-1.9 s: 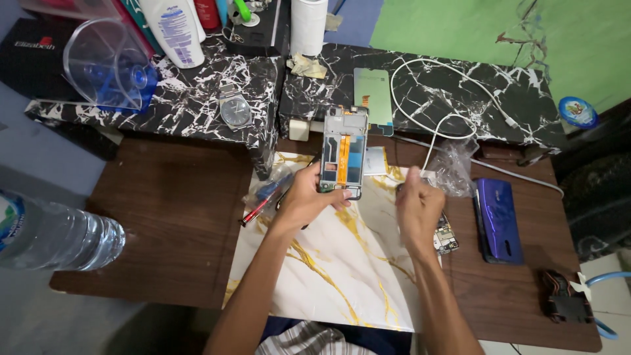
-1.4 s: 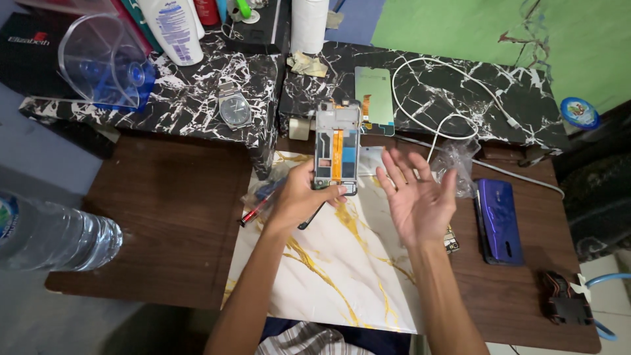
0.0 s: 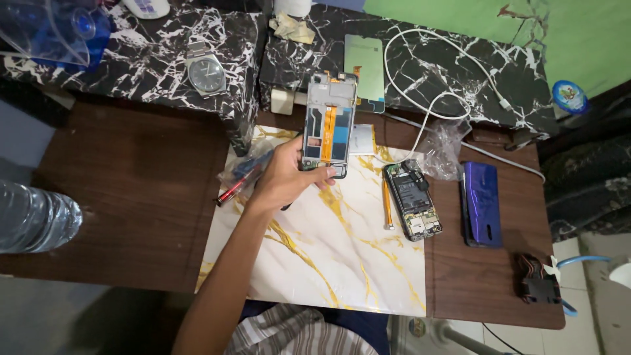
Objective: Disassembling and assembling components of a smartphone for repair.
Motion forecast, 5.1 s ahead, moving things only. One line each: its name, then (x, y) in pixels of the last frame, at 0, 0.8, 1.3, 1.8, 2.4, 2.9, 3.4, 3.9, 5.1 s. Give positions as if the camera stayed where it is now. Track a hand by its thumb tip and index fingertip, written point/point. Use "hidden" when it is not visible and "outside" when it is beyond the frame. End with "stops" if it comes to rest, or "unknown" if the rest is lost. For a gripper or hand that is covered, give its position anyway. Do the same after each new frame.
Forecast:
phone chassis with orange flex cable: (328, 126) (327, 126) (331, 127) (334, 130) (337, 134) (335, 141) (335, 146) (340, 152) (341, 157)
left hand: (334, 170)/(332, 151) (332, 171)/(330, 151) (334, 171)/(332, 152) (337, 174)/(336, 157) (333, 181)/(339, 160) (333, 186)/(339, 157) (326, 181)/(334, 156) (322, 188)/(335, 155) (324, 190)/(339, 163)

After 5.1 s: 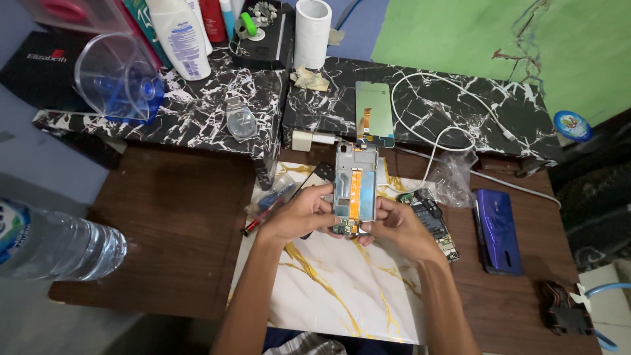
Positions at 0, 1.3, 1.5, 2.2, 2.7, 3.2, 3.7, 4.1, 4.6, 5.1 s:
phone chassis with orange flex cable: (355, 190) (357, 191) (357, 191) (358, 192) (357, 192) (358, 225) (370, 227) (365, 229) (360, 232) (357, 229)
left hand: (340, 220)/(353, 195) (339, 221)/(354, 197) (340, 222)/(354, 197) (340, 224)/(353, 198) (341, 220)/(353, 196) (330, 195)/(333, 182) (325, 194)/(328, 184) (325, 189)/(327, 182) (330, 192)/(332, 185) (335, 194)/(336, 192)
right hand: (363, 226)/(355, 208) (362, 229)/(354, 209) (363, 230)/(355, 212) (361, 230)/(354, 209) (363, 232)/(354, 211) (379, 260)/(366, 238) (392, 261)/(379, 233) (384, 258)/(375, 235) (368, 244)/(376, 251) (368, 238)/(379, 252)

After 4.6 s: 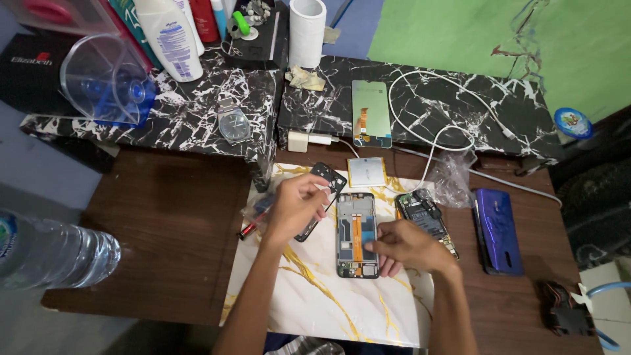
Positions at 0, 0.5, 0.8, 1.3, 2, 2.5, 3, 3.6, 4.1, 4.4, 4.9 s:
orange precision screwdriver: hidden hidden hidden hidden hidden hidden (403, 237) (403, 237) (402, 229) (402, 225) (401, 217)
left hand: (327, 194)/(329, 186) (332, 195)/(333, 193) (327, 185)/(324, 191) (337, 223)/(331, 224) (337, 230)/(335, 223) (338, 212)/(332, 211) (314, 177)/(313, 178) (301, 172)/(302, 170) (315, 198)/(317, 201) (311, 202)/(314, 205) (315, 200)/(314, 206)
right hand: (366, 246)/(374, 253) (366, 240)/(377, 254) (367, 235)/(378, 252) (373, 237)/(374, 244) (373, 229)/(376, 236) (389, 221)/(385, 217) (397, 208)/(390, 197) (397, 214)/(411, 203) (395, 213)/(406, 201) (398, 215)/(408, 208) (400, 227)/(405, 220)

